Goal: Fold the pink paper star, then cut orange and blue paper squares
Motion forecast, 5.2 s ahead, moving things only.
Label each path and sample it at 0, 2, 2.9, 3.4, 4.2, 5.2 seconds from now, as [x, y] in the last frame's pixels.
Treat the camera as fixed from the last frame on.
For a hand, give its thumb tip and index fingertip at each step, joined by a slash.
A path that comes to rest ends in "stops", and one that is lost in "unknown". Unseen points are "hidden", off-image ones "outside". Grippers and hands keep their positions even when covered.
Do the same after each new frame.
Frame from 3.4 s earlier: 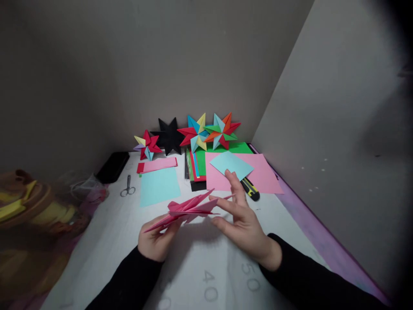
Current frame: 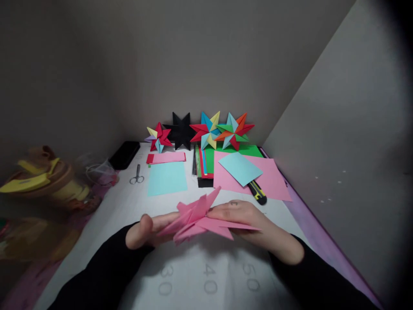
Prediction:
pink origami star: [199, 220] [190, 197] [188, 187] [194, 180] [196, 183] [199, 185]
left hand: [145, 215]/[198, 223] [188, 188]/[200, 184] [184, 188]/[184, 181] [186, 179]/[188, 170] [191, 187]/[186, 177] [191, 185]/[188, 178]
right hand: [221, 224]/[205, 218] [204, 184]/[204, 170] [202, 175]/[207, 162] [205, 171]/[215, 163] [205, 173]/[217, 176] [201, 179]/[216, 178]

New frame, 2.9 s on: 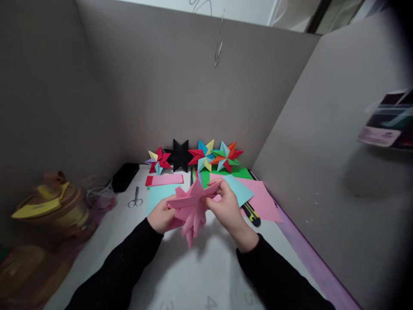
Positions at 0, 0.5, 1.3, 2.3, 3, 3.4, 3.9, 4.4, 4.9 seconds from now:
pink origami star: [193, 209] [198, 203] [199, 206] [201, 207] [194, 200] [196, 203] [195, 200] [198, 202] [199, 211]
left hand: [190, 210]/[189, 204] [191, 202]/[191, 193] [195, 209]/[189, 200] [195, 208]/[191, 201] [183, 210]/[191, 190] [177, 194]/[178, 198] [180, 209]/[184, 186] [177, 223]/[182, 199] [184, 219]/[190, 219]
right hand: [205, 198]/[209, 186] [207, 194]/[215, 187] [207, 196]/[216, 198] [202, 202]/[216, 200] [205, 196]/[210, 187] [210, 198]/[210, 189] [208, 194]/[212, 188] [216, 195]/[223, 197] [216, 206]/[213, 201]

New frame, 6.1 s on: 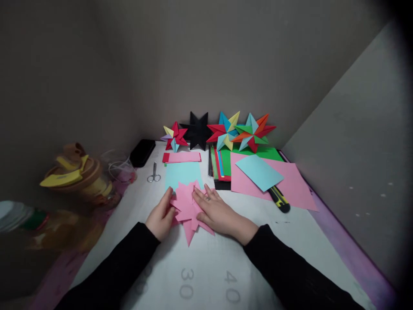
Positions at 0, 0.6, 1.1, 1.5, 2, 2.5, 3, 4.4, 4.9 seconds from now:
left hand: [176, 207]/[171, 190] [182, 215]/[190, 197] [196, 230]/[195, 204] [195, 230]/[193, 203] [192, 234]/[184, 203] [177, 226]/[166, 223] [158, 213]/[173, 199] [171, 212]/[167, 194] [173, 215]/[164, 191]
right hand: [197, 217]/[191, 194] [193, 217]/[186, 201] [193, 209]/[192, 185] [193, 227]/[193, 198] [176, 202]/[176, 183] [168, 210]/[171, 189] [181, 217]/[174, 200] [212, 192]/[208, 184] [209, 200]/[210, 208]

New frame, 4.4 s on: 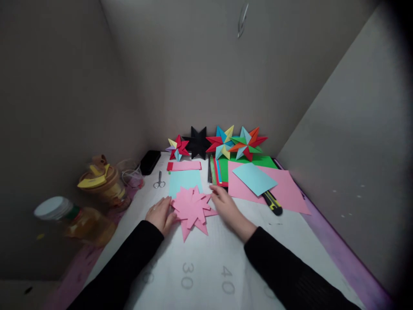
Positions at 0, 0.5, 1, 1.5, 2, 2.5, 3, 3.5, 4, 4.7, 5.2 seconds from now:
pink origami star: [192, 209] [192, 214] [190, 186] [185, 219] [185, 220] [189, 217] [191, 223] stops
right hand: [210, 195]/[207, 188] [208, 202]/[209, 209] [201, 199]/[198, 197] [202, 213]/[192, 199] [187, 225]/[184, 203] [195, 256]/[185, 234] [192, 254]/[187, 235] [203, 264]/[191, 237] [208, 257]/[196, 244] [202, 265]/[191, 235] [203, 266]/[192, 234]

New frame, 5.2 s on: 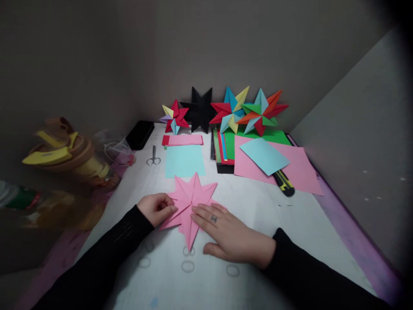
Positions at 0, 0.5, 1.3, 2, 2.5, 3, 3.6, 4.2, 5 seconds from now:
pink origami star: [192, 204] [195, 206] [198, 208] [195, 211] [195, 216] [182, 186] [198, 210] [194, 199] [209, 221]
left hand: [177, 207]/[171, 210] [180, 208]/[176, 215] [184, 212]/[187, 208] [175, 202]/[184, 204] [175, 204]/[188, 194] [175, 198]/[180, 191] [190, 222]/[200, 210] [190, 217]/[193, 211] [202, 234]/[212, 226]
right hand: [204, 251]/[191, 217] [204, 252]/[192, 215] [225, 193]/[220, 185] [219, 201]/[211, 208] [226, 201]/[213, 209] [243, 188]/[224, 178] [216, 212]/[207, 202] [234, 201]/[235, 188] [236, 238]/[225, 238]

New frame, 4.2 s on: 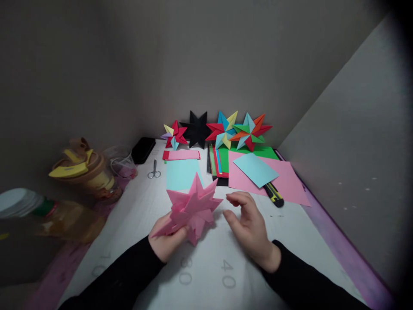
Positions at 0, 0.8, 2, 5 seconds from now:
pink origami star: [192, 208] [204, 225] [205, 189] [203, 193]
left hand: [189, 226]/[192, 220] [199, 240]/[209, 233] [197, 201]/[208, 191] unknown
right hand: [227, 210]/[228, 197] [228, 241]/[217, 239] [215, 192]/[210, 193] [221, 195]/[222, 187]

